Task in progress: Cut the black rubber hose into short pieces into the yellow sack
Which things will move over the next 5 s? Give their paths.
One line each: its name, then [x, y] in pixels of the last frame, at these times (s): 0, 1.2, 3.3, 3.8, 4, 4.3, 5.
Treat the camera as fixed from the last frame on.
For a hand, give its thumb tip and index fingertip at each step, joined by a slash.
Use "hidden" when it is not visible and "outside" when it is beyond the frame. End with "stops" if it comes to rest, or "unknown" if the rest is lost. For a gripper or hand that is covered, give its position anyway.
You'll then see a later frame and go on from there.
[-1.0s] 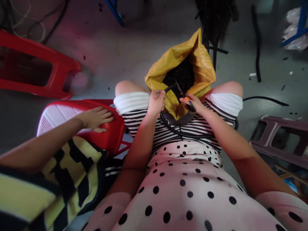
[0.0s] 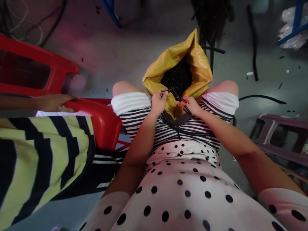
orange-handled scissors: [181, 103] [183, 98] [190, 92] [191, 93] [190, 92] [190, 93] [194, 87]
black rubber hose: [167, 123] [169, 115] [170, 118] [172, 119] [171, 119] [171, 118] [173, 121]
left hand: [168, 91]/[168, 90] [166, 85]/[166, 87] [164, 106]/[159, 97] unknown
right hand: [173, 103]/[184, 104] [173, 97]/[183, 99] [177, 92]/[186, 94] [178, 93]/[188, 95] [178, 93]/[188, 95] [177, 94]/[187, 94] [180, 87]/[187, 88]

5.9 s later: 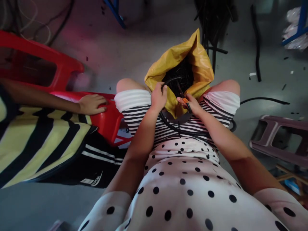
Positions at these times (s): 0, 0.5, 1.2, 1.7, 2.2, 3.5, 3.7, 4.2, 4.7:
orange-handled scissors: [188, 95] [185, 99] [185, 99] [184, 100] [183, 102] [182, 100] [183, 100] [184, 101] [187, 96]
left hand: [166, 83]/[165, 84] [170, 86]/[171, 83] [171, 88]/[172, 85] [168, 84]/[167, 84] [173, 91]/[175, 89] [171, 90]/[172, 90] [171, 89]/[172, 89] [171, 91]/[172, 89] [177, 97]/[178, 95]

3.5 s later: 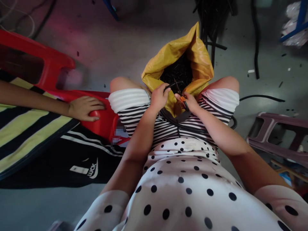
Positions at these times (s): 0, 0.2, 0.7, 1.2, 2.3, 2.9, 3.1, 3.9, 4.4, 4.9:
orange-handled scissors: [181, 98] [183, 98] [183, 99] [186, 94] [184, 98] [186, 98] [187, 95] [183, 100] [184, 101] [187, 94]
left hand: [170, 88]/[171, 87] [170, 87]/[170, 87] [169, 89]/[170, 87] [176, 95]/[177, 93] [170, 89]/[171, 87] [169, 90]/[170, 87] [169, 94]/[171, 89] [170, 92]/[172, 88] [170, 94]/[173, 90] [177, 99]/[179, 97]

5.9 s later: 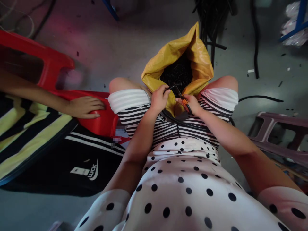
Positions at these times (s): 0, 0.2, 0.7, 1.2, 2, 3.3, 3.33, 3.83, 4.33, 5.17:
orange-handled scissors: [184, 101] [184, 99] [193, 91] [184, 101] [185, 101] [181, 101] [181, 101] [181, 103] [182, 101] [185, 99]
black rubber hose: [169, 118] [169, 118] [170, 114] [165, 122] [165, 123] [166, 122] [166, 122] [166, 122] [167, 119] [170, 117]
left hand: [169, 90]/[170, 89] [170, 91]/[171, 90] [167, 87]/[166, 88] [167, 88]/[169, 86] [171, 88]/[171, 91] [167, 93]/[169, 92] [168, 94]/[169, 92] [168, 96]/[170, 95] [163, 88]/[164, 87] [170, 90]/[169, 88]
right hand: [173, 99]/[184, 102] [172, 99]/[185, 101] [180, 88]/[189, 92] [173, 98]/[183, 101] [174, 96]/[185, 101] [171, 98]/[181, 103] [172, 98]/[181, 103] [171, 101]/[182, 105] [171, 100]/[183, 103] [172, 96]/[182, 101]

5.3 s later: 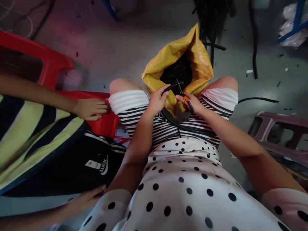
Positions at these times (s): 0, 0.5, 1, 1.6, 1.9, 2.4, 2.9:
orange-handled scissors: [185, 98] [183, 100] [186, 98] [182, 101] [182, 102] [181, 103] [188, 94]
black rubber hose: [169, 119] [167, 121] [165, 115] [165, 125] stops
left hand: [171, 90]/[171, 86] [170, 89]/[168, 86] [157, 77]/[155, 76] [169, 89]/[169, 86] [169, 92]/[171, 88] [168, 92]/[170, 90] [178, 100]/[177, 98]

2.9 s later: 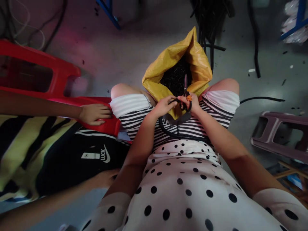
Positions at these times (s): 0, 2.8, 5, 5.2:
orange-handled scissors: [187, 96] [172, 102] [185, 103] [185, 101]
black rubber hose: [164, 129] hidden hidden [169, 123]
right hand: [175, 94]/[183, 97] [173, 105]/[173, 91] [175, 104]/[185, 105] [176, 104]/[186, 104]

